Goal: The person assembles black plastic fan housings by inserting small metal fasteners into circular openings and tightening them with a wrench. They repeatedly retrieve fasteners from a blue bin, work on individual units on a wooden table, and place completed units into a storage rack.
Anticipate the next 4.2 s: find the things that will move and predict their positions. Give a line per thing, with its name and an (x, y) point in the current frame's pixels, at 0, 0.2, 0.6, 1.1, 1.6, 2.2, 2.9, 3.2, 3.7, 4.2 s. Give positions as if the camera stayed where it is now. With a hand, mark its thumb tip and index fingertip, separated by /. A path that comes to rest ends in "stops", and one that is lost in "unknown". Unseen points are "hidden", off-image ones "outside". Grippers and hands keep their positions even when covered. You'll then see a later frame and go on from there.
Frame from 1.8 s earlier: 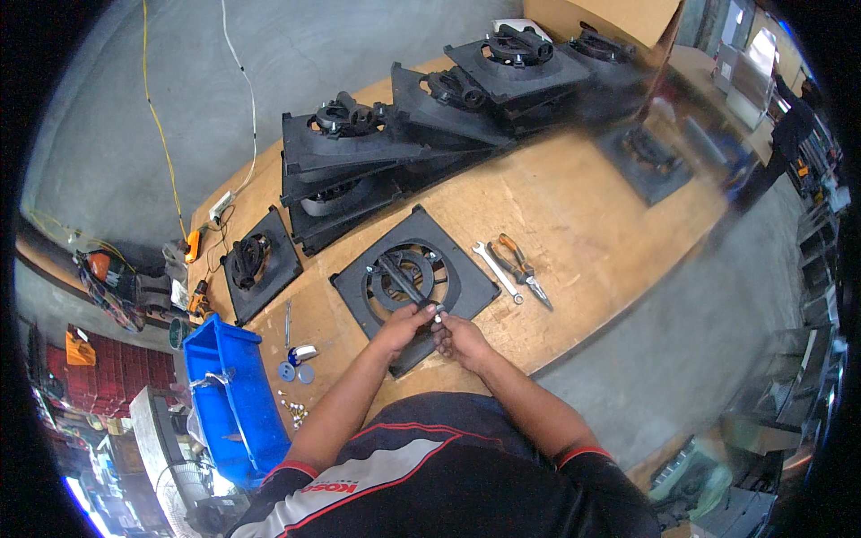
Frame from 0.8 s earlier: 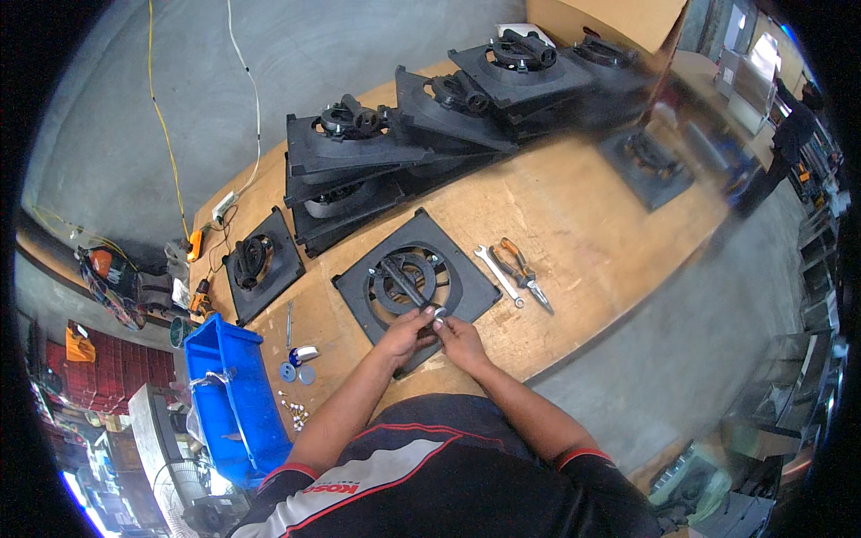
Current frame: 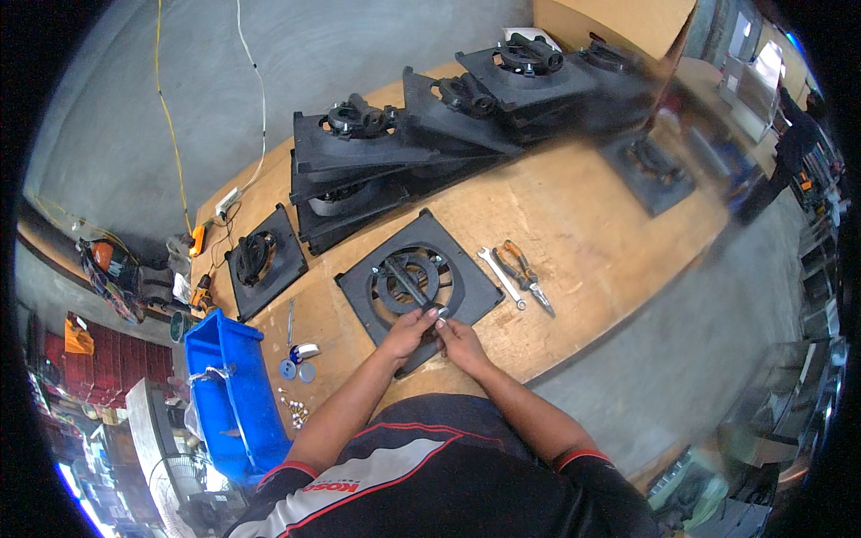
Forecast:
black square housing with ring: (421, 289) (419, 290) (419, 290) (421, 290) (420, 288) (413, 291) (507, 364) (559, 474) (547, 463) (519, 337)
left hand: (433, 309)/(441, 316) (433, 309)/(440, 317) (436, 310)/(442, 319) (438, 310)/(443, 321) (436, 309)/(443, 316) (399, 368)/(401, 359) (403, 345)/(405, 337) (557, 329)/(566, 305) (632, 269)/(640, 248) (636, 277)/(640, 246)
right hand: (436, 323)/(434, 335) (436, 323)/(433, 336) (436, 324)/(434, 336) (436, 324)/(434, 337) (437, 324)/(437, 336) (414, 298)/(420, 273) (520, 404)/(552, 374) (545, 489)/(571, 484) (530, 470)/(550, 469) (514, 341)/(509, 340)

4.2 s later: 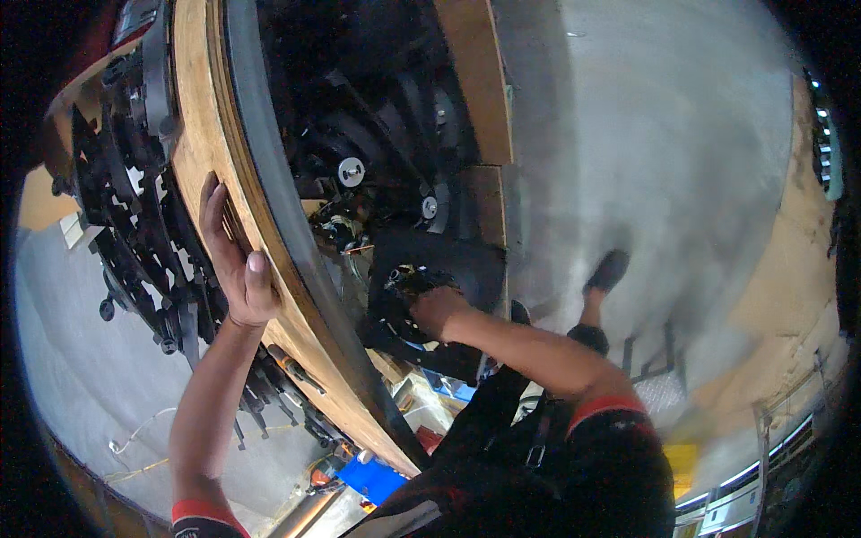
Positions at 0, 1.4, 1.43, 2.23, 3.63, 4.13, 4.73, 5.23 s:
black square housing with ring: (433, 296) (407, 232) (407, 234) hidden hidden hidden hidden hidden
black square housing with ring: (325, 419) (325, 419) (325, 419) (325, 419) (325, 419) (324, 412) (325, 420) (309, 452)
left hand: (253, 253)/(219, 182) (255, 280)/(208, 207) (255, 279)/(210, 207) (285, 226)/(236, 171) (383, 468)/(382, 457) (389, 460)/(384, 457) (376, 423)/(372, 415) (372, 419)/(370, 412)
right hand: (425, 321)/(426, 317) (385, 257)/(387, 253) (384, 256)/(386, 251) (491, 370)/(495, 359) (250, 443)/(245, 435) (334, 415)/(319, 403) (326, 420)/(324, 415) (291, 447)/(292, 444)

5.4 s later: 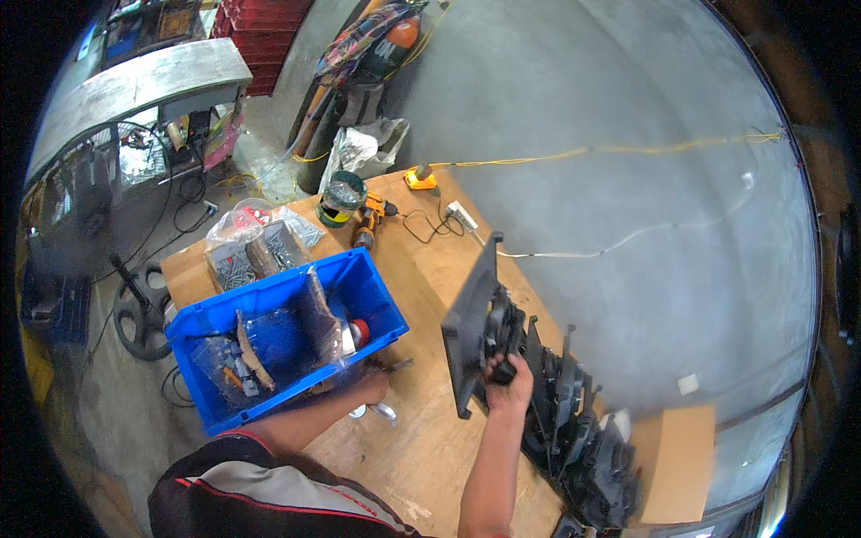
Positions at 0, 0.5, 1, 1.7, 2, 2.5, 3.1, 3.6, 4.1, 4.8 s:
black square housing with ring: (482, 327) (448, 472) (419, 462) stops
slotted silver metal disc: (357, 410) (357, 410) (357, 410) (357, 410) (357, 410) (357, 410) (357, 410) (360, 408) (368, 422) (385, 450)
left hand: (379, 383)/(383, 378) (388, 359)/(386, 346) (365, 378)/(372, 368) (283, 321)/(287, 304) (279, 319)/(284, 308) (293, 328)/(293, 317) (349, 443)/(355, 421) (360, 418)/(362, 400) (355, 427)/(354, 417) (370, 460)/(373, 447)
right hand: (510, 356)/(507, 349) (472, 502)/(473, 489) (416, 492)/(430, 474) (417, 488)/(429, 471) (420, 488)/(431, 470) (443, 486)/(458, 476) (361, 451)/(363, 430) (386, 500)/(395, 496) (381, 496)/(386, 488) (370, 466)/(378, 457)

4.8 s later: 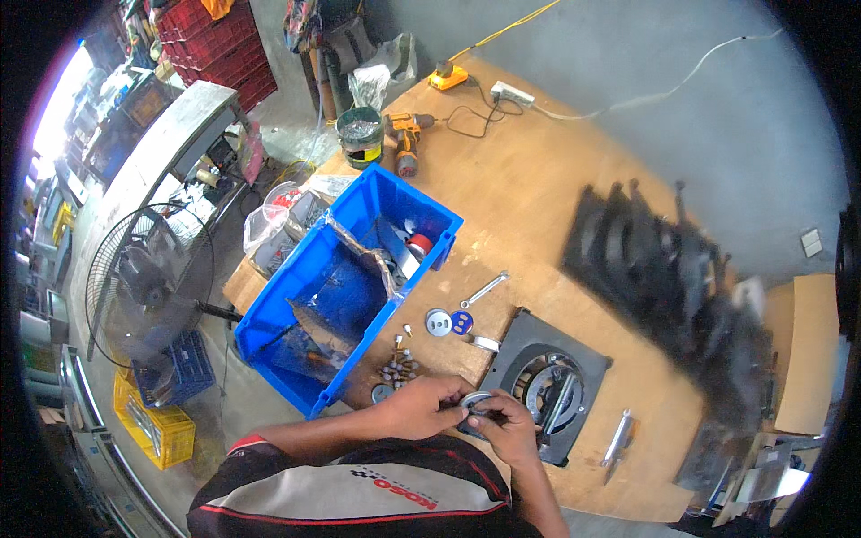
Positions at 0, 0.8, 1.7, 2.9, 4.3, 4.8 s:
slotted silver metal disc: (475, 402) (476, 415) (525, 461) (537, 440) stops
left hand: (464, 414)/(468, 397) (399, 412)/(402, 397) (407, 380)/(420, 355) (495, 449)/(520, 439) (504, 449)/(515, 433) (508, 432)/(510, 422)
right hand: (468, 419)/(475, 408) (478, 421)/(483, 415) (514, 461)/(531, 447) (529, 442)/(536, 437) (509, 444)/(510, 433) (505, 440)/(512, 429)

